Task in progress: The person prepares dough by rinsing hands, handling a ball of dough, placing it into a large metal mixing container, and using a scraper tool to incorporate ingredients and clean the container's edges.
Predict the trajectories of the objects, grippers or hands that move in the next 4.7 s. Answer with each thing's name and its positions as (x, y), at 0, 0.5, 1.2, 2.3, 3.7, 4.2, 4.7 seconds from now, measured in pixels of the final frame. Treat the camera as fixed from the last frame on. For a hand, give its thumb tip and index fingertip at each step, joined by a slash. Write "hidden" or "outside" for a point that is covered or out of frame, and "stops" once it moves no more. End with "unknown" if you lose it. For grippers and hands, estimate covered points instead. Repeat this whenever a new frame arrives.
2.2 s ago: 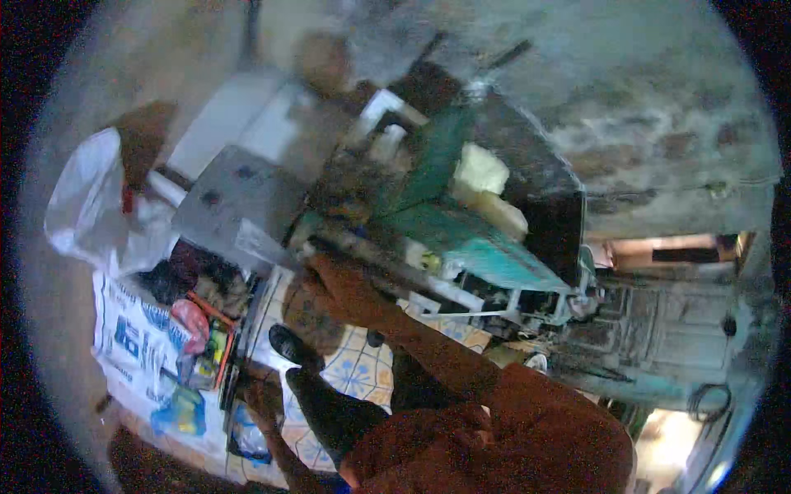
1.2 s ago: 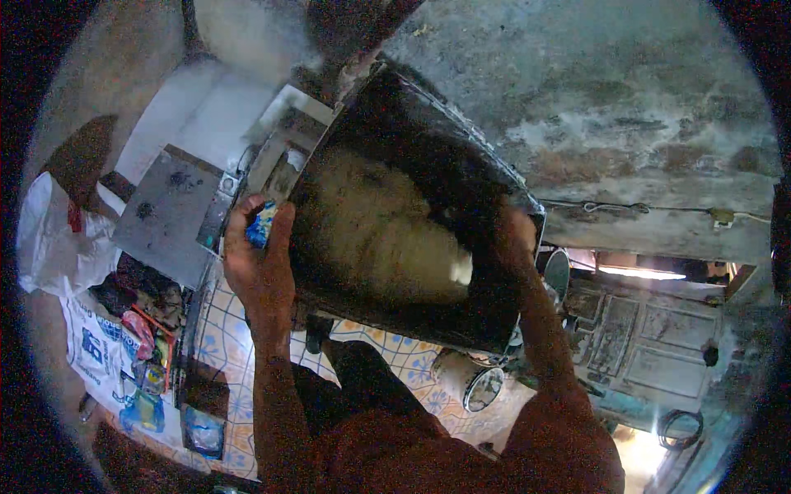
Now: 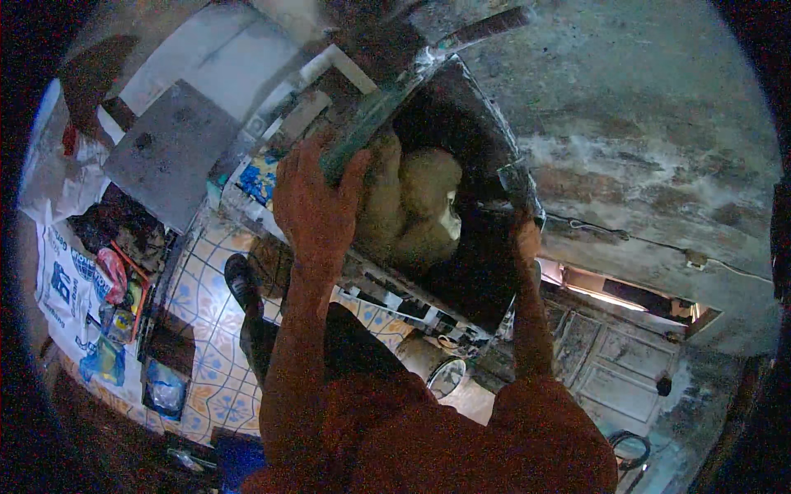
metal dough scraper: (517, 185) (509, 152) (479, 113) (473, 175) (467, 121) (456, 126) (524, 180)
left hand: (360, 153)/(323, 132) (359, 153)/(320, 133) (364, 147)/(325, 128) (360, 151)/(320, 130) (315, 156)/(319, 136) (309, 166)/(314, 140) (302, 159)/(303, 136)
right hand: (516, 208)/(521, 209) (486, 160)/(495, 156) (496, 126)/(503, 123) (496, 158)/(503, 154) (489, 118)/(495, 108) (463, 138)/(473, 130) (524, 198)/(527, 184)

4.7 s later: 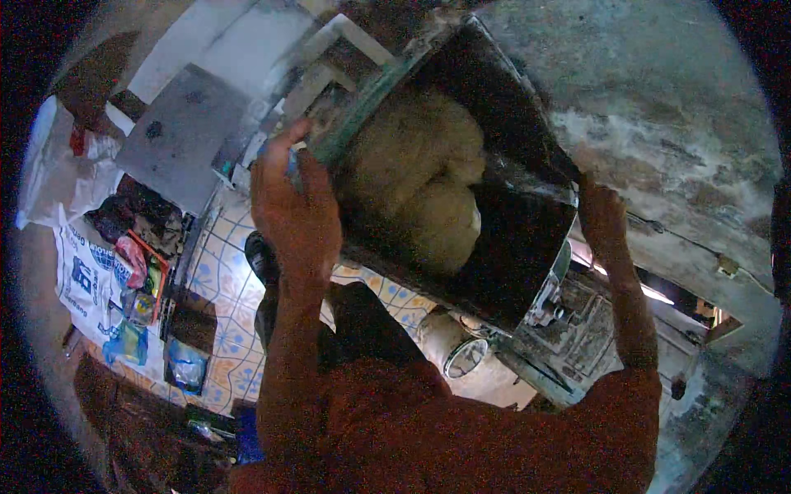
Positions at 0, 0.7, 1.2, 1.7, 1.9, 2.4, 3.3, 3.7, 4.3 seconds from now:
metal dough scraper: (566, 165) (528, 184) (535, 190) (517, 184) (554, 200) (522, 187) (568, 228) (560, 226) (545, 217)
left hand: (295, 150)/(296, 123) (299, 146)/(293, 122) (305, 136)/(301, 113) (304, 144)/(303, 118) (304, 141)/(304, 113) (309, 137)/(309, 117) (305, 149)/(307, 128) stops
right hand: (565, 186)/(569, 170) (555, 185)/(557, 180) (569, 204)/(570, 195) (543, 201)/(549, 200) (559, 198)/(566, 192) (547, 193)/(552, 183) (587, 231)/(590, 227) (570, 214)/(574, 210) (564, 218)/(569, 215)

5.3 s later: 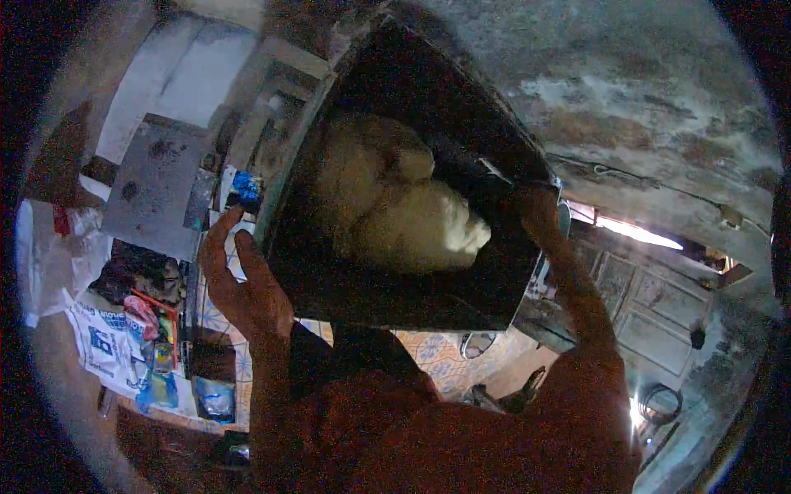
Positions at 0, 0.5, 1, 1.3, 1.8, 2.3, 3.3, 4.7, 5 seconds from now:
metal dough scraper: (499, 185) (550, 204) (547, 239) (545, 265) (487, 278) (500, 262) (477, 286) (505, 212) (548, 229)
right hand: (528, 198)/(534, 196) (578, 213)/(579, 207) (556, 235)/(565, 233) (547, 261)/(551, 255) (512, 284)/(515, 274) (503, 260)/(506, 246) (506, 272)/(509, 271) (519, 194)/(520, 187) (568, 254)/(568, 245)

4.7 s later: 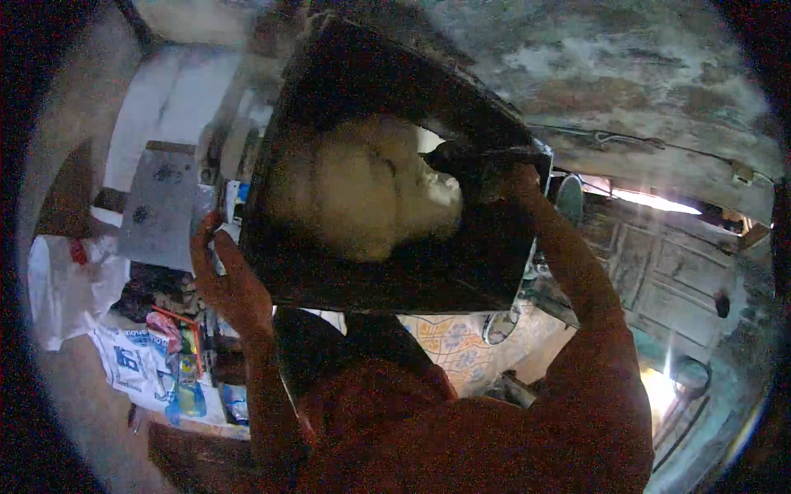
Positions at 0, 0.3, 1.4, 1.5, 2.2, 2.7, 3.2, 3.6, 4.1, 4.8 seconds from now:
metal dough scraper: (492, 184) (535, 194) (482, 293) (451, 283) (378, 251) (438, 159) (314, 50) (301, 65) (293, 84) (267, 178)
left hand: (214, 233)/(209, 218) (212, 228)/(205, 221) (211, 229)/(204, 221) (205, 237)/(198, 227) (204, 226)/(205, 202) (194, 229)/(196, 214) (200, 250)/(198, 241) (203, 250)/(204, 236) (201, 260)/(192, 246) (202, 265)/(195, 249)
right hand: (503, 162)/(503, 156) (561, 216)/(560, 207) (449, 263)/(449, 258) (446, 270)/(449, 266) (422, 254)/(432, 245) (462, 173)/(454, 162) (381, 31)/(357, 18) (325, 50)/(327, 40) (342, 60)/(336, 50) (294, 146)/(298, 137)

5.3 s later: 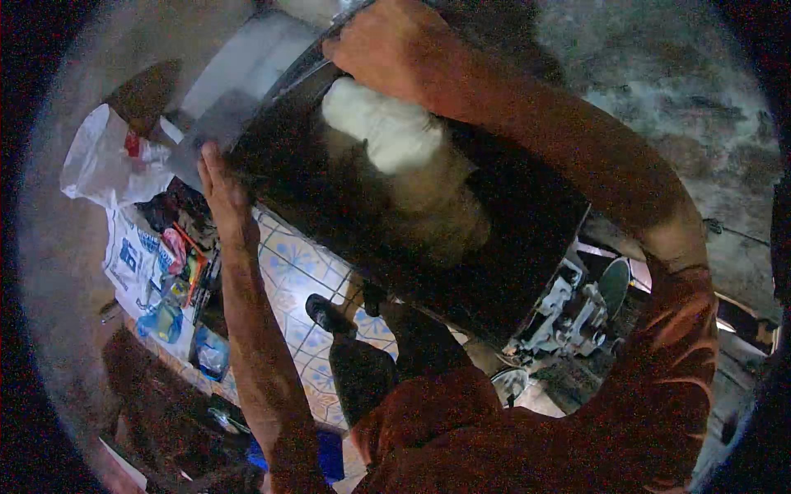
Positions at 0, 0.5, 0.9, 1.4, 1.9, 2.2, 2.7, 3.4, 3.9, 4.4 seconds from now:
metal dough scraper: (303, 72) (299, 83) (297, 88) (342, 50) (370, 34) (341, 101) (385, 25) (392, 18) (369, 76) (494, 36)
left hand: (225, 150)/(210, 135) (226, 149)/(221, 134) (218, 148)/(221, 137) (213, 155)/(213, 145) (216, 144)/(220, 137) (229, 135)/(232, 127) (220, 140)/(224, 131) (221, 143)/(225, 136) (220, 145)/(225, 132) (229, 128)/(233, 119)
right hand: (347, 52)/(342, 44) (343, 68)/(333, 57) (340, 70)/(340, 59) (361, 63)/(360, 54) (427, 17)/(418, 6) (368, 82)/(363, 83) (442, 16)/(416, 1) (442, 1)/outside (383, 43)/(378, 30) (533, 23)/(535, 26)

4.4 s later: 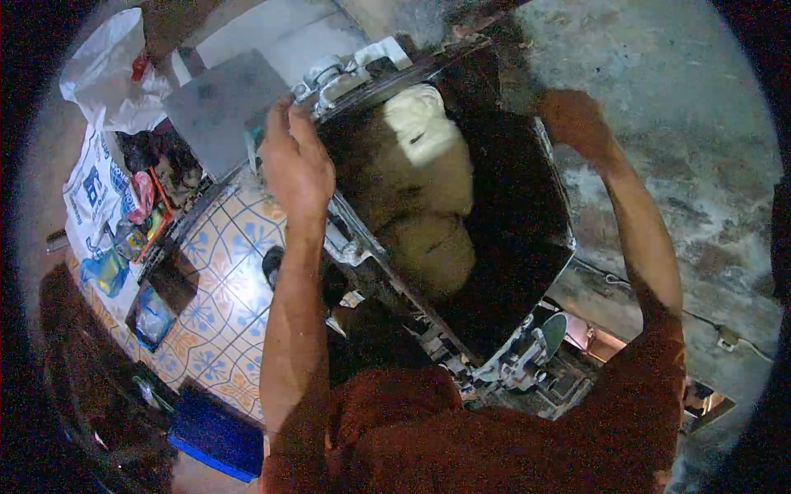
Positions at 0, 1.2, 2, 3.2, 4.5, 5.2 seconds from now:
metal dough scraper: (519, 101) (529, 146) (543, 217) (483, 329) (465, 268) (467, 334)
left hand: (295, 105)/(292, 96) (293, 122)/(292, 106) (277, 130)/(281, 117) (286, 123)/(289, 112) (257, 120)/(264, 108) (272, 129)/(280, 111)
right hand: (556, 102)/(556, 104) (551, 146)/(551, 140) (563, 231)/(564, 228) (522, 347)/(529, 347) (506, 290)/(511, 288) (493, 354)/(499, 353)

